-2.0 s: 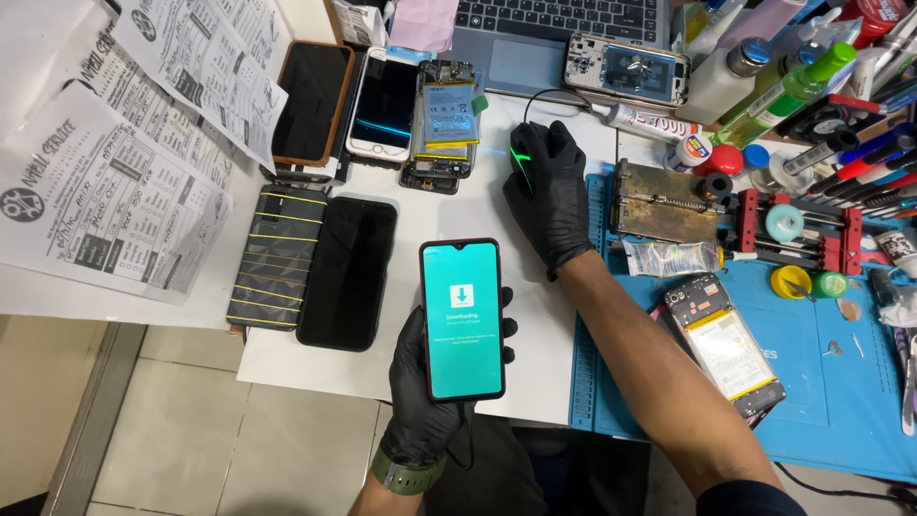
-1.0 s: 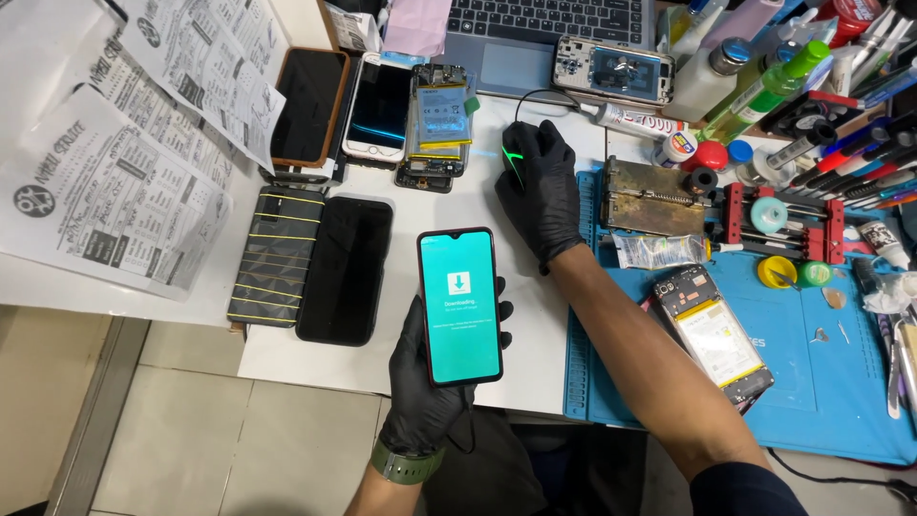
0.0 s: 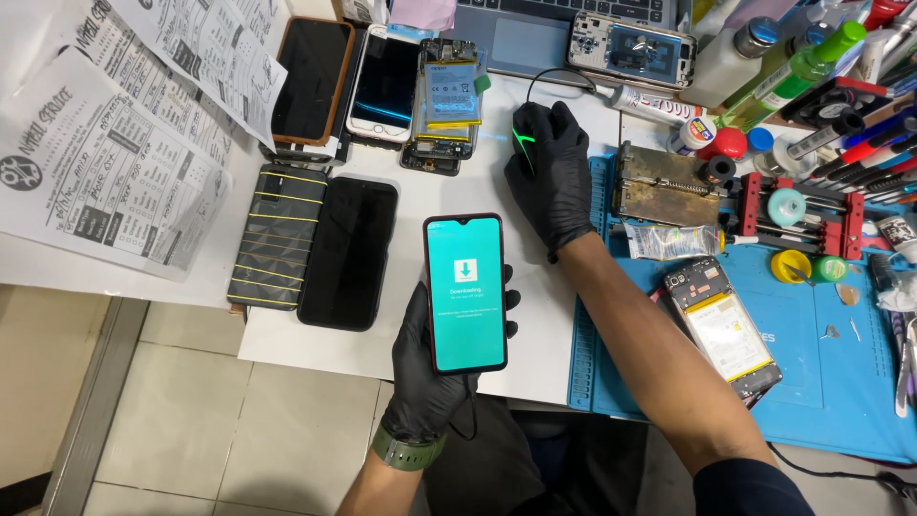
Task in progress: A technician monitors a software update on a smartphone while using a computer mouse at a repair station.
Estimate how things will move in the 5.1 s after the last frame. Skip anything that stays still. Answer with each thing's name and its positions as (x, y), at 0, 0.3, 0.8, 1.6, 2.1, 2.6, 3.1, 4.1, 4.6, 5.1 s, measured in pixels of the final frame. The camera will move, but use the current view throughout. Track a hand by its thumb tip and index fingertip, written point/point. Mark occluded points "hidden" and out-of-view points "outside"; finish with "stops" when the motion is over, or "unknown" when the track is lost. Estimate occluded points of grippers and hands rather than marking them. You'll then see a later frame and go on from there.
red smartphone with teal screen: (466, 294) (465, 293) (464, 293) (464, 293) (505, 339) (459, 289) stops
left hand: (418, 283)/(473, 259) (419, 283)/(474, 258) (423, 283)/(479, 257) (420, 289)/(468, 260) (533, 379)/(491, 299) (422, 285)/(466, 259) stops
right hand: (521, 166)/(524, 119) (521, 157)/(525, 110) (520, 162)/(527, 111) (526, 153)/(539, 96) (525, 163)/(532, 121) (532, 152)/(541, 116) (533, 145)/(541, 102) stops

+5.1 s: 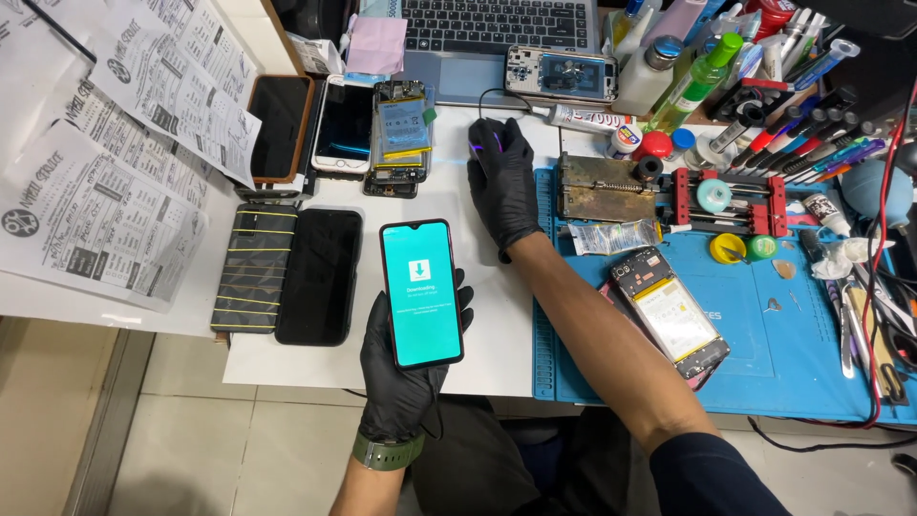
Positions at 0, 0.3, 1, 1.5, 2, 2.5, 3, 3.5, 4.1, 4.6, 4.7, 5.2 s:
right hand: (476, 164)/(477, 123) (480, 161)/(482, 122) (470, 171)/(461, 129) (466, 173)/(463, 129) (469, 170)/(465, 129) (468, 176)/(464, 135) (471, 173)/(464, 136) (470, 172)/(465, 134) stops

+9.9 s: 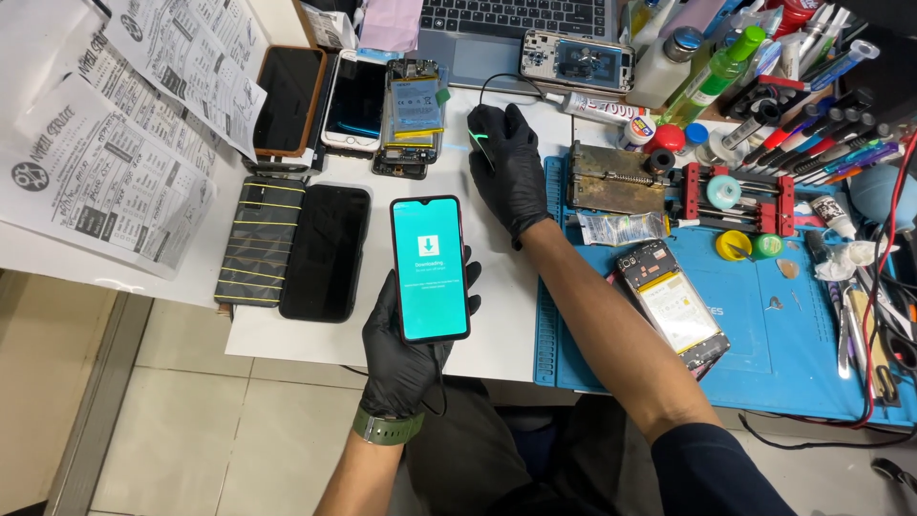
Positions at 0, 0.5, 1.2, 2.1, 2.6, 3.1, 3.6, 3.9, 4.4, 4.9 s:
right hand: (477, 156)/(479, 110) (482, 152)/(483, 112) (488, 149)/(489, 104) (493, 153)/(488, 108) stops

